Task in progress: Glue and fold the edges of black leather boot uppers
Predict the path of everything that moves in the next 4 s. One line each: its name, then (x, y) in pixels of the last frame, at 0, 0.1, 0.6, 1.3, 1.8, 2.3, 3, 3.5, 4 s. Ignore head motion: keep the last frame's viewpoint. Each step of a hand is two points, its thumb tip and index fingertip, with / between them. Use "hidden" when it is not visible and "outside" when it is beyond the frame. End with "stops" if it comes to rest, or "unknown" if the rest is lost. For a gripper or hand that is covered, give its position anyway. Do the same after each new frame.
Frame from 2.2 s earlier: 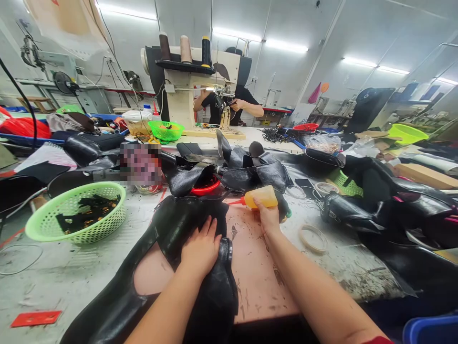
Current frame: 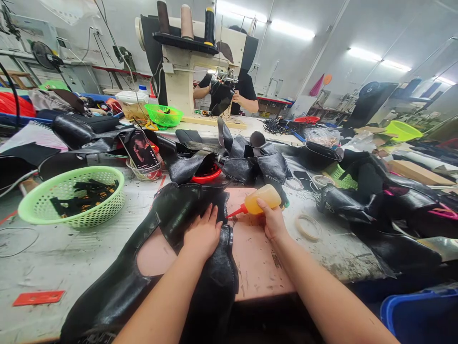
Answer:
yellow glue bottle with red nozzle: (261, 200) (262, 201) (262, 203) (263, 204) (265, 207) (265, 216) (274, 234) (279, 245) (276, 238)
right hand: (259, 200)/(261, 195) (259, 201)/(261, 197) (259, 204)/(261, 200) (259, 205)/(262, 202) (262, 208)/(264, 206) (263, 216)/(264, 212) (271, 239)/(271, 232) (277, 249)/(278, 239) (270, 247)/(273, 229)

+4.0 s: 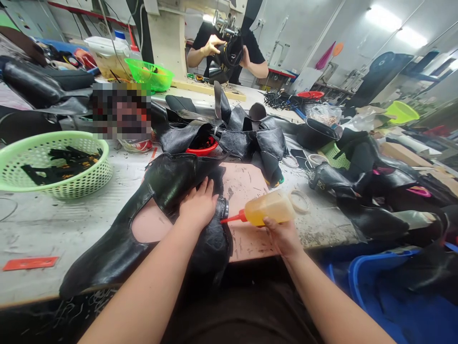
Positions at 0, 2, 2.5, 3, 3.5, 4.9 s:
yellow glue bottle with red nozzle: (268, 209) (299, 197) stops
black leather boot upper: (173, 224) outside outside hidden hidden hidden

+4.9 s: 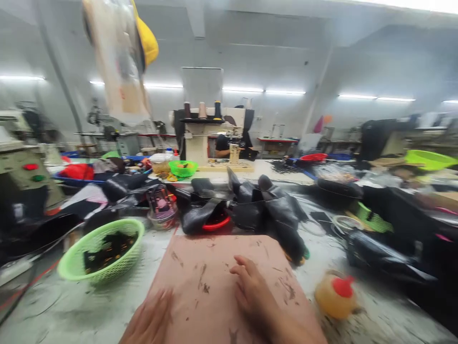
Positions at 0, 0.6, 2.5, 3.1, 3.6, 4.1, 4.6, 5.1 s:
yellow glue bottle with red nozzle: (336, 296) (336, 296) (336, 296) (336, 296) (336, 296) (361, 293) (374, 252) (310, 238)
black leather boot upper: (266, 215) (266, 215) (249, 276) (200, 289) (207, 286) (210, 288) (204, 287) (200, 272)

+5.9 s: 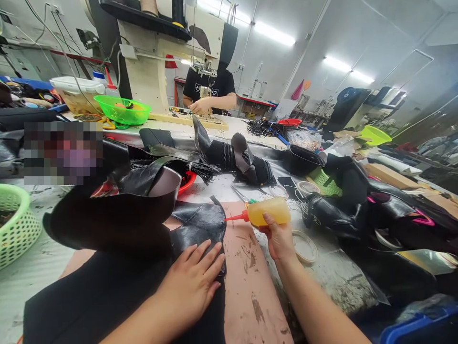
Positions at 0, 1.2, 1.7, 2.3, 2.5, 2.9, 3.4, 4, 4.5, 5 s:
yellow glue bottle with red nozzle: (267, 212) (266, 214) (266, 218) (266, 223) (268, 230) (275, 245) (281, 259) (285, 271) (293, 303) (308, 334)
black leather boot upper: (140, 258) (138, 256) (140, 256) (143, 255) (144, 256) (146, 258) (148, 260) (148, 261) (149, 263) (150, 265)
left hand: (214, 280)/(224, 258) (214, 280)/(225, 258) (216, 279)/(223, 257) (219, 279)/(216, 259) (219, 280)/(216, 260) (217, 281)/(217, 259) (217, 297)/(216, 260) (219, 329)/(218, 261) unknown
right hand: (265, 213)/(266, 209) (263, 214)/(264, 210) (263, 217)/(264, 214) (261, 226)/(265, 219) (265, 232)/(269, 225) (273, 245)/(275, 235) (278, 261)/(279, 249) (283, 273)/(282, 260) (290, 304)/(289, 283) (308, 336)/(305, 313)

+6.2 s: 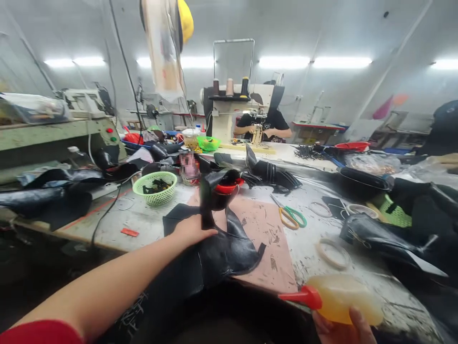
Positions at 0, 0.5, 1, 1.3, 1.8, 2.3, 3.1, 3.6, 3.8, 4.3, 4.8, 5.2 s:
yellow glue bottle with red nozzle: (342, 299) (324, 277) (307, 257) (298, 245) (333, 246) (345, 265) (337, 231) (333, 226) (331, 224) (313, 203) (305, 198) (304, 198)
black leather boot upper: (208, 244) (213, 236) (220, 228) (228, 242) (249, 229) (233, 225) (232, 217) (235, 219) (235, 217) (238, 217) stops

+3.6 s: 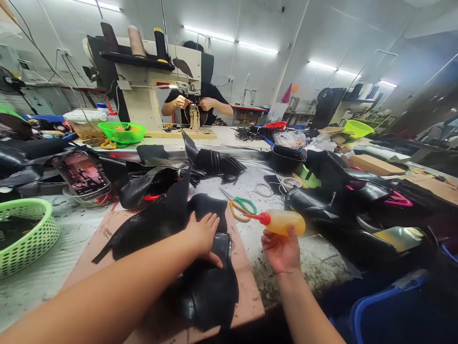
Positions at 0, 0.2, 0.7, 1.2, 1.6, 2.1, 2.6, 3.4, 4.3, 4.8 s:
yellow glue bottle with red nozzle: (284, 223) (282, 221) (262, 201) (253, 194) (253, 194) (254, 196) (255, 202) (259, 211) (263, 229) (271, 245)
black leather boot upper: (179, 250) (178, 248) (183, 245) (183, 241) (182, 241) (183, 242) (182, 241) (182, 241) (183, 244) (184, 244)
left hand: (222, 265)/(223, 220) (212, 271)/(221, 221) (213, 275)/(219, 217) (212, 274)/(221, 217) (213, 274)/(221, 218) (214, 271)/(218, 215) (215, 272)/(218, 217) (215, 270)/(218, 216) (218, 269)/(219, 216) (220, 269)/(221, 216)
right hand: (291, 223)/(279, 217) (287, 221)/(278, 217) (260, 200)/(263, 198) (250, 193)/(254, 193) (250, 192)/(253, 193) (250, 194)/(255, 194) (252, 199)/(255, 199) (257, 211)/(260, 209) (260, 230)/(263, 225) (271, 245)/(273, 240)

